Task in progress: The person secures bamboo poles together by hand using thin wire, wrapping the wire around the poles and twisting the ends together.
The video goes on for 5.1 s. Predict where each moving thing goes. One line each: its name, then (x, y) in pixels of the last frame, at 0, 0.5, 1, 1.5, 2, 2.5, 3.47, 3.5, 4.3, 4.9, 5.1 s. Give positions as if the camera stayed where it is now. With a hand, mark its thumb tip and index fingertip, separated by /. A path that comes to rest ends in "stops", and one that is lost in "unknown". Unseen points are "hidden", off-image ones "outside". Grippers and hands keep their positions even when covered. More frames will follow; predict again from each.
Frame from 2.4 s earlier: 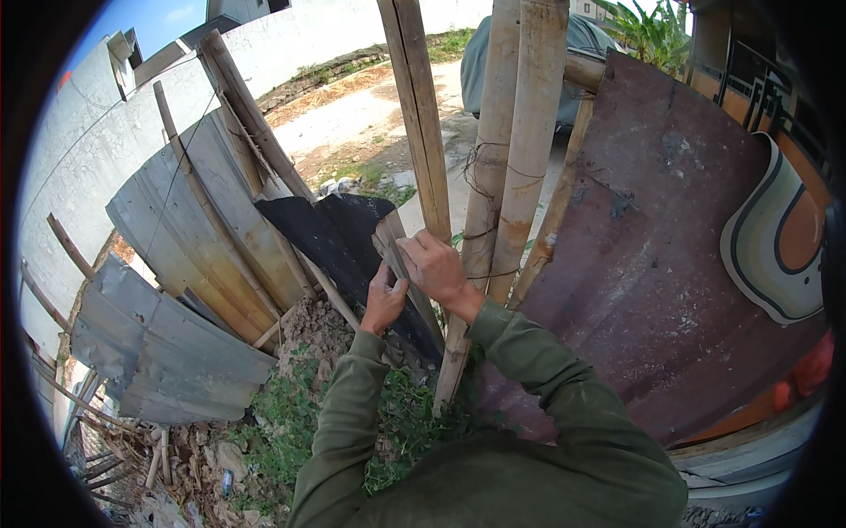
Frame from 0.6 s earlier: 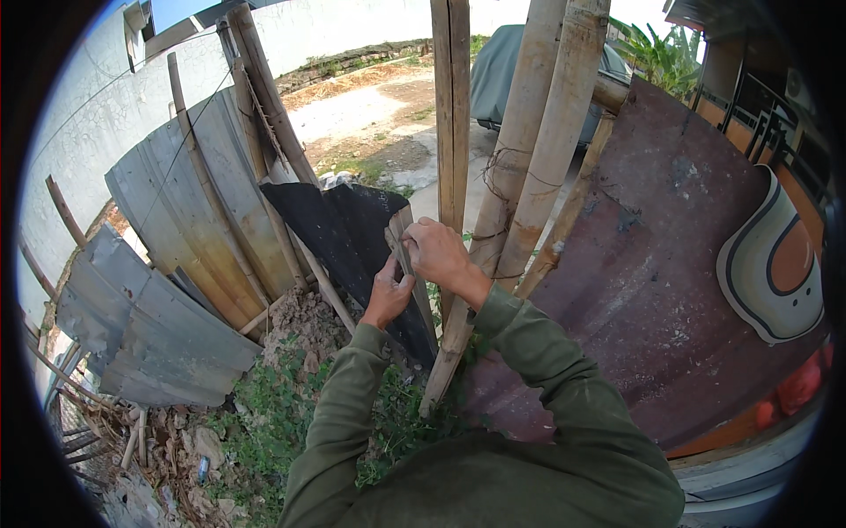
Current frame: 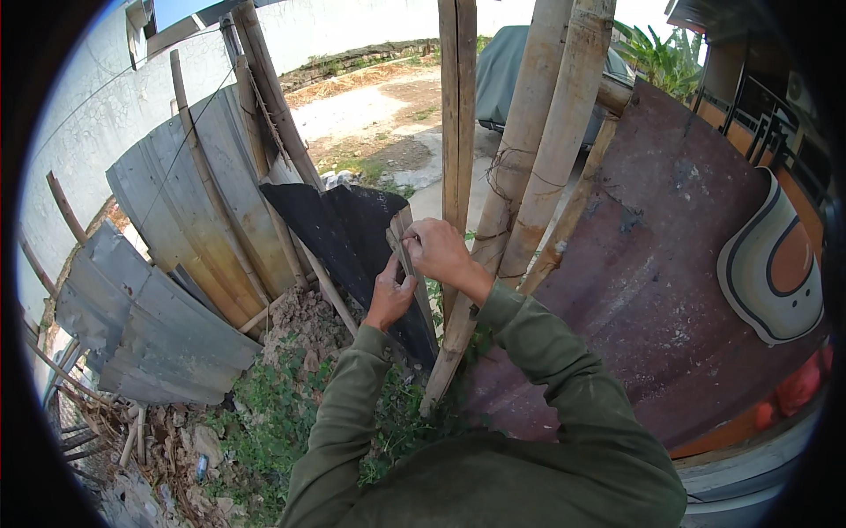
right hand: (411, 240)/(411, 239) (407, 237)/(412, 236) (409, 240)/(410, 240) (408, 241)/(408, 240) (406, 241)/(411, 240) (406, 245)/(409, 232) (422, 253)/(421, 246) (423, 252)/(421, 245) (420, 252)/(409, 239) (426, 249)/(427, 242) (411, 245)/(417, 235)

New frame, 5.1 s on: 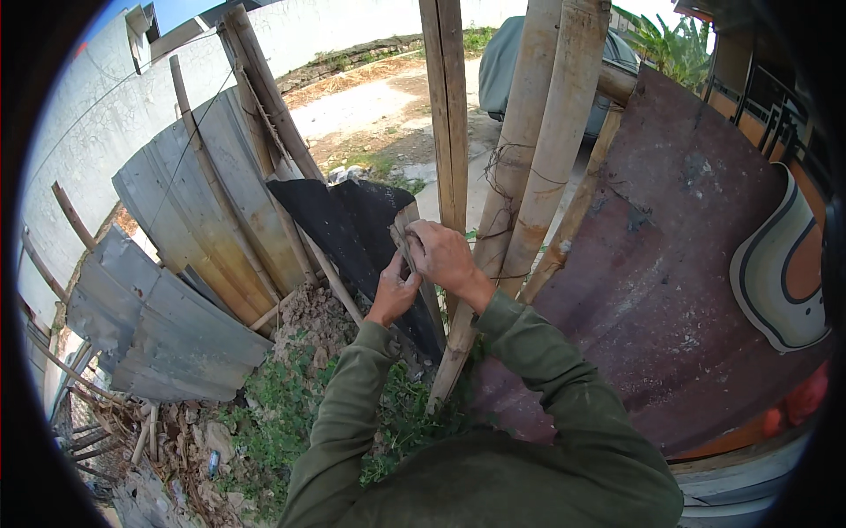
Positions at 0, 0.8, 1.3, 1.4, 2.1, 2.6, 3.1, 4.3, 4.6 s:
black corrugated sheet: (360, 235) (349, 240) (349, 239) (350, 236) (350, 243) (338, 236) (354, 223) (365, 230) (365, 230)
thin tie wire: (406, 235) (403, 234) (404, 230) (402, 229) (406, 228) (410, 223) (427, 209) (450, 177) (450, 177)
left hand: (419, 269)/(413, 243) (395, 235)/(400, 225) (396, 230)/(406, 230) (395, 229)/(406, 230) (395, 229)/(406, 232) (381, 221)/(388, 221) (404, 197)/(409, 197) (437, 166)/(438, 176) (441, 178)/(443, 173)
right hand: (409, 245)/(416, 235) (411, 235)/(421, 232) (413, 231)/(428, 226) (411, 228)/(424, 223) (408, 224)/(422, 224) (436, 213)/(451, 218) (441, 213)/(455, 218) (467, 188)/(469, 172) (456, 186)/(459, 169)

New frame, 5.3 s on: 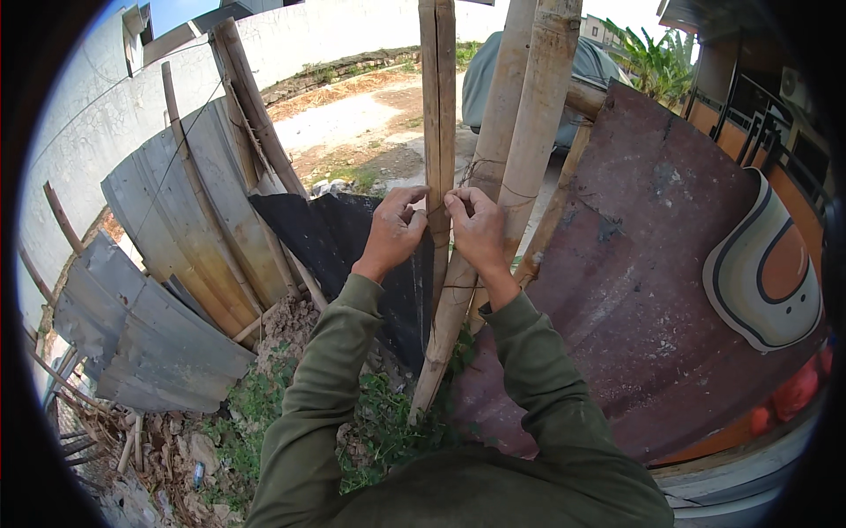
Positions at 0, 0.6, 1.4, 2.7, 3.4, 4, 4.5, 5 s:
black corrugated sheet: (344, 243) (349, 235) (358, 241) (357, 242) (344, 246) (357, 245) stops
thin tie wire: (438, 205) (446, 232) (454, 227) (454, 214) (453, 226) (444, 226) stops
left hand: (426, 211)/(428, 193) (430, 230)/(414, 203) (432, 228)/(413, 200) (433, 225)/(410, 200) (440, 225)/(415, 199) (438, 227)/(414, 200) (438, 225)/(412, 197) (435, 223)/(410, 193)
right hand: (450, 196)/(449, 197) (470, 226)/(467, 226) (466, 238)/(476, 224) (455, 249)/(454, 214) (459, 240)/(459, 226) (453, 238)/(456, 235) (458, 229)/(458, 224) (450, 226)/(454, 223)

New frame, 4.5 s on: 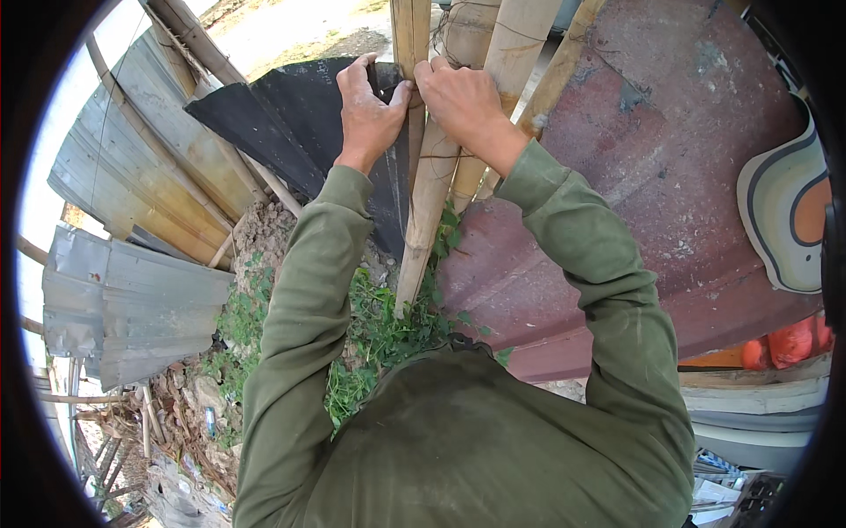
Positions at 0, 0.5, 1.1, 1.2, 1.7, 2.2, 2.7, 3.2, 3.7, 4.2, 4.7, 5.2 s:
black corrugated sheet: (307, 127) (310, 120) (310, 123) (309, 119) (309, 114) (308, 115) (309, 108) (311, 107) (314, 107) (312, 101) (322, 97) (311, 102)
thin tie wire: (415, 82) (410, 85) (422, 93) (418, 94) (416, 93) (414, 96) (414, 92) (412, 92) (426, 86) (414, 80) (428, 88) (433, 85)
left hand: (409, 85)/(372, 56) (405, 83)/(369, 52) (402, 86)/(367, 57) (399, 85)/(365, 58) (397, 86)/(362, 59) (395, 88)/(361, 61) (396, 83)/(363, 56) (398, 88)/(363, 56) (427, 83)/(358, 57) (419, 76)/(356, 62) (438, 83)/(368, 61) (433, 82)/(358, 59)
right hand: (435, 88)/(434, 82) (424, 85)/(429, 82) (424, 117)/(434, 96) (424, 119)/(422, 111) (438, 88)/(421, 94) (432, 91)/(420, 106) (432, 86)/(425, 103) (428, 87)/(419, 105) (428, 90)/(419, 108) (418, 83)/(410, 102) (431, 89)/(412, 104) (442, 89)/(420, 100)

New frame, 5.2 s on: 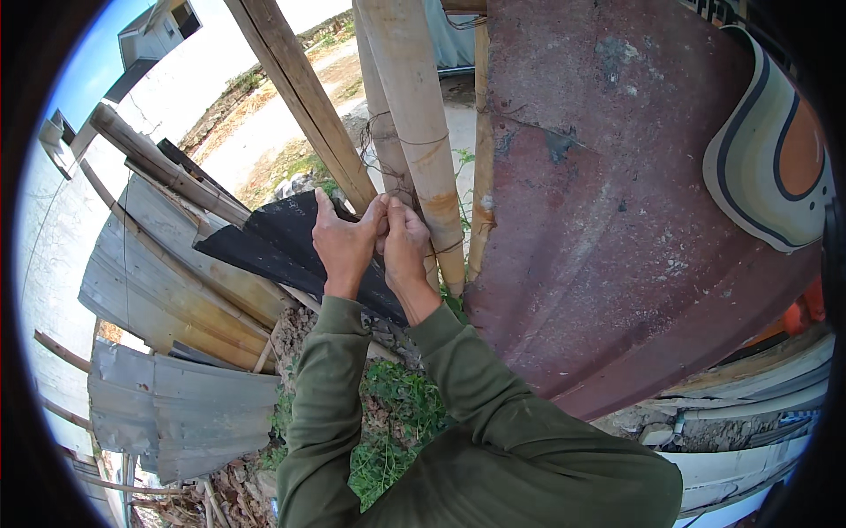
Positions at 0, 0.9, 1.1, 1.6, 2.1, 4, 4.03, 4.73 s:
black corrugated sheet: (288, 244) (283, 244) (282, 244) (291, 251) (285, 263) (295, 281) (295, 280) (280, 283)
thin tie wire: (386, 197) (374, 221) (378, 223) (367, 210) (380, 189) (400, 190) (399, 190) (374, 180)
left hand: (383, 197)/(317, 191) (351, 215)/(320, 186) (351, 214)/(325, 185) (357, 205)/(321, 180) (372, 198)/(330, 178) (375, 194)/(324, 181) (374, 194)/(324, 182) (371, 199)/(317, 185)
right hand: (395, 198)/(380, 214) (384, 217)/(375, 232) (385, 225)/(377, 238) (370, 224)/(373, 215) (385, 186)/(394, 184) (408, 188)/(404, 180) (407, 190)/(404, 181) (397, 170)/(390, 147)

